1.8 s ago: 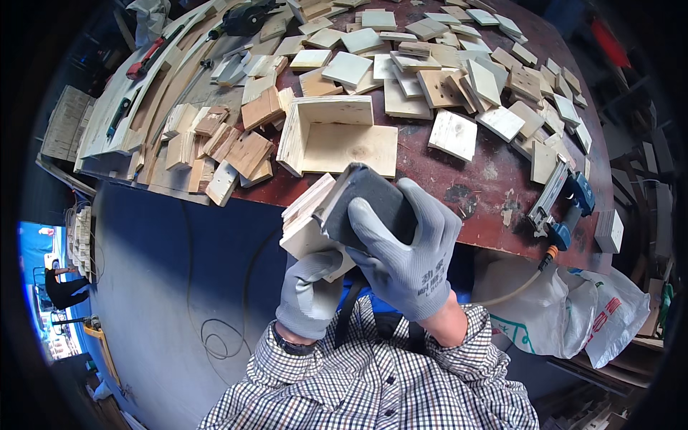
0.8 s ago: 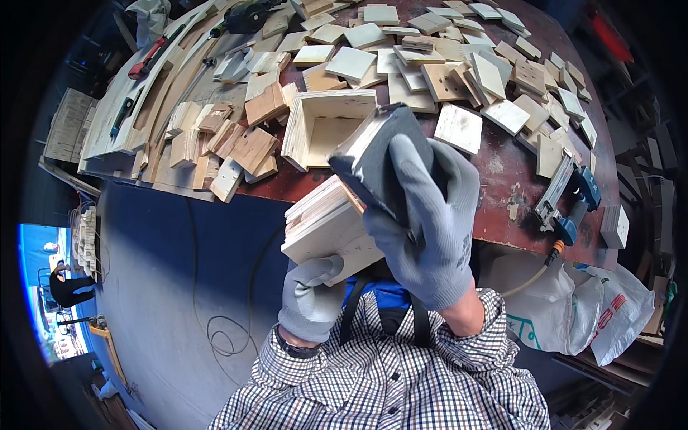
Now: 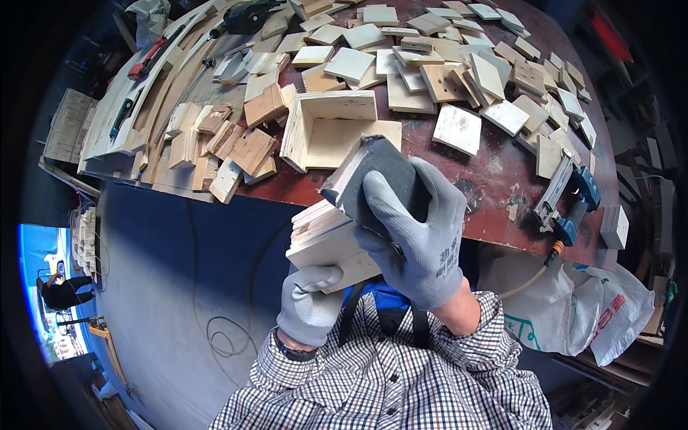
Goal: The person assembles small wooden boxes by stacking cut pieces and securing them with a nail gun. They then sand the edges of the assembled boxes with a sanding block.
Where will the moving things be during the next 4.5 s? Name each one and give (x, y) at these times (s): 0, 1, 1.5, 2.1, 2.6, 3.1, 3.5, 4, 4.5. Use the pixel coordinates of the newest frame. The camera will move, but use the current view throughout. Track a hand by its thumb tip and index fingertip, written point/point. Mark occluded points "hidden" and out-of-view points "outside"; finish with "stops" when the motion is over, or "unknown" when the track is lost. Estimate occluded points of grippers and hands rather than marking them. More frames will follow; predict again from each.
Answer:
stack of square plywood pieces: (330, 243) (326, 255) (296, 242) (309, 242) (342, 254) (324, 267) (306, 280) (323, 278) (305, 219)
dark gray sanding block: (375, 190) (389, 197) (349, 255) (396, 240) (401, 253) (380, 230) (352, 248) (375, 216) (360, 286)
left hand: (327, 273)/(331, 233) (277, 271)/(324, 221) (278, 263)/(322, 224) (310, 256)/(314, 217) (299, 273)/(308, 209) (301, 293)/(319, 227) (286, 314)/(320, 221) (310, 335)/(312, 219) (256, 229)/(305, 193)
right hand: (368, 234)/(369, 182) (386, 236)/(399, 181) (351, 288)/(347, 236) (399, 281)/(406, 219) (413, 282)/(410, 221) (382, 264)/(400, 211) (357, 287)/(367, 221) (384, 260)/(391, 200) (364, 325)/(378, 265)

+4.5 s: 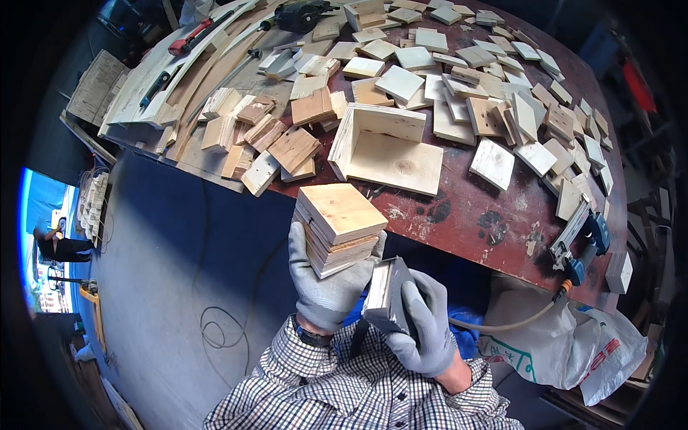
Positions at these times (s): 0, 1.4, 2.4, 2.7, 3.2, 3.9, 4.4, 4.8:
stack of square plywood pieces: (339, 227) (375, 231) (393, 226) (400, 230) (416, 243) stops
dark gray sanding block: (389, 298) (459, 245) (516, 219) stops
left hand: (288, 229)/(342, 202) (332, 233)/(366, 210) (361, 222)/(390, 209) (396, 263)/(385, 219) (419, 281)/(399, 227) (448, 292)/(368, 219) (437, 285)/(370, 220) (447, 291)/(369, 217)
right hand: (385, 337)/(408, 280) (429, 278)/(482, 234) (430, 276)/(479, 199) (389, 303)/(463, 207) (391, 282)/(455, 222) (388, 291)/(460, 232) (388, 291)/(463, 230) (390, 294)/(466, 235)

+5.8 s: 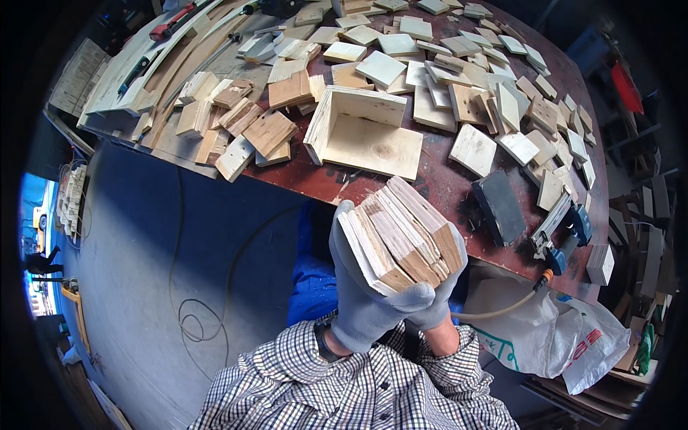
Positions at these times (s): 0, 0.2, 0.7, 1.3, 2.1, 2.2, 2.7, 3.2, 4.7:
stack of square plywood pieces: (399, 234) (418, 235) (414, 218) (415, 214) (432, 235) (430, 237) (424, 232) (436, 233) (436, 236)
left hand: (438, 291)/(348, 207) (418, 291)/(358, 203) (379, 268)/(368, 187) (428, 262)/(386, 175) (436, 283)/(411, 188) (435, 285)/(407, 191) (425, 236)/(389, 213) (442, 240)/(393, 215) (435, 249)/(398, 217)
right hand: (377, 281)/(445, 227) (383, 276)/(435, 223) (397, 261)/(442, 207) (411, 244)/(431, 202) (432, 259)/(440, 229) (434, 259)/(442, 229) (429, 258)/(461, 232) (436, 262)/(466, 232) (438, 263)/(469, 236)

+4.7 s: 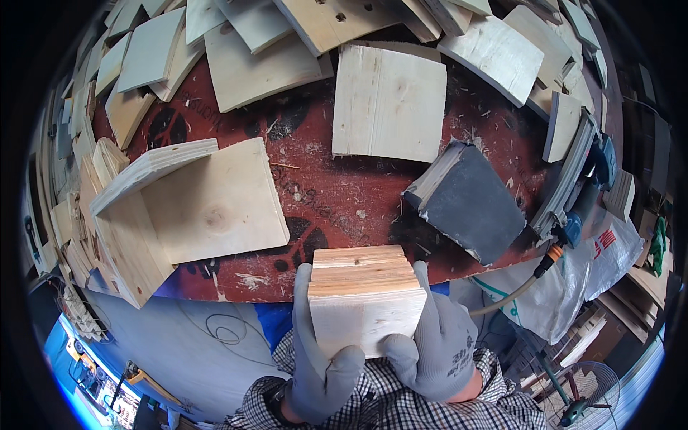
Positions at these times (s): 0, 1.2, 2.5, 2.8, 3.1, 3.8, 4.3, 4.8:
stack of square plywood pieces: (364, 299) (357, 299) (348, 300) (361, 299) (374, 295) (377, 292) (384, 287) (357, 294)
left hand: (358, 350)/(303, 272) (377, 338)/(311, 284) (305, 324)/(235, 249) (338, 337)/(275, 278) (356, 334)/(292, 269) (361, 321)/(308, 256) (373, 320)/(370, 283) (359, 316)/(365, 280)
right hand: (376, 342)/(422, 265) (373, 325)/(419, 259) (367, 331)/(409, 259) (373, 330)/(416, 259) (389, 326)/(426, 256) (396, 318)/(436, 248) (385, 311)/(425, 251) (367, 307)/(407, 249)

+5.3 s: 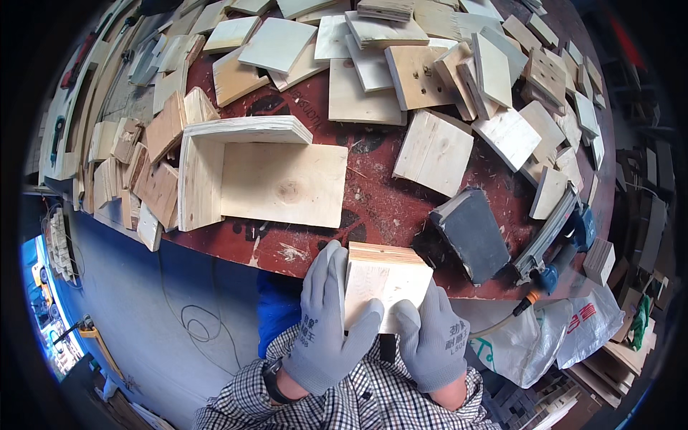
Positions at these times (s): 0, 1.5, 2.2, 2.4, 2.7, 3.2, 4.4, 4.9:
blue pneumatic nail gun: (557, 239) (557, 239) (557, 239) (549, 226) (550, 228) (610, 353) (507, 339) (488, 347)
left hand: (367, 310)/(335, 252) (386, 316)/(393, 266) (385, 321)/(384, 274) (386, 317)/(388, 270) (386, 318)/(390, 268) (386, 321)/(389, 273) (386, 326)/(394, 278) (386, 326)/(399, 277)
right hand: (394, 310)/(428, 265) (387, 298)/(421, 261) (525, 258)/(530, 237) (560, 238)/(567, 239) (559, 231)/(555, 233) (598, 416)/(616, 354) (454, 372)/(461, 324) (441, 363)/(445, 319)

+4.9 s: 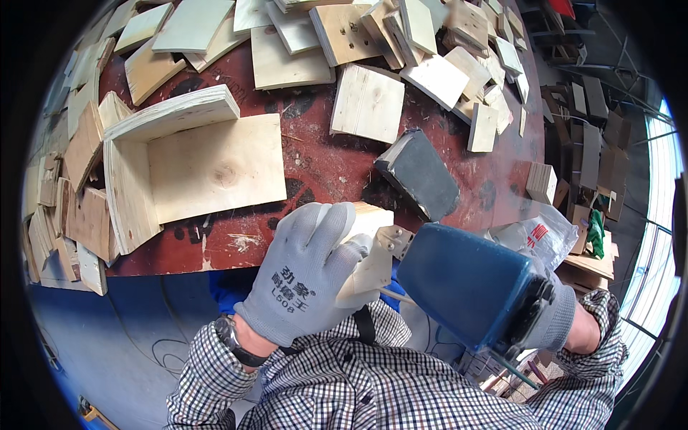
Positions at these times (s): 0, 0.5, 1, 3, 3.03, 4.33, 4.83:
stack of square plywood pieces: (363, 253) (363, 251) (355, 250) (295, 350) (297, 354) (334, 365) (342, 363)
blue pneumatic nail gun: (468, 282) (462, 284) (524, 286) (535, 194) (551, 213) stops
left hand: (362, 291)/(362, 236) (367, 289)/(365, 237) (343, 280)/(358, 218) (261, 392)/(236, 286) (266, 391)/(238, 293) (329, 390)/(310, 355) (334, 392)/(313, 375)
right hand: (428, 310)/(417, 268) (426, 306)/(416, 268) (476, 309)/(471, 302) (524, 181)/(518, 188) (527, 190)/(520, 187) (346, 402)/(360, 295) (349, 400)/(380, 295)

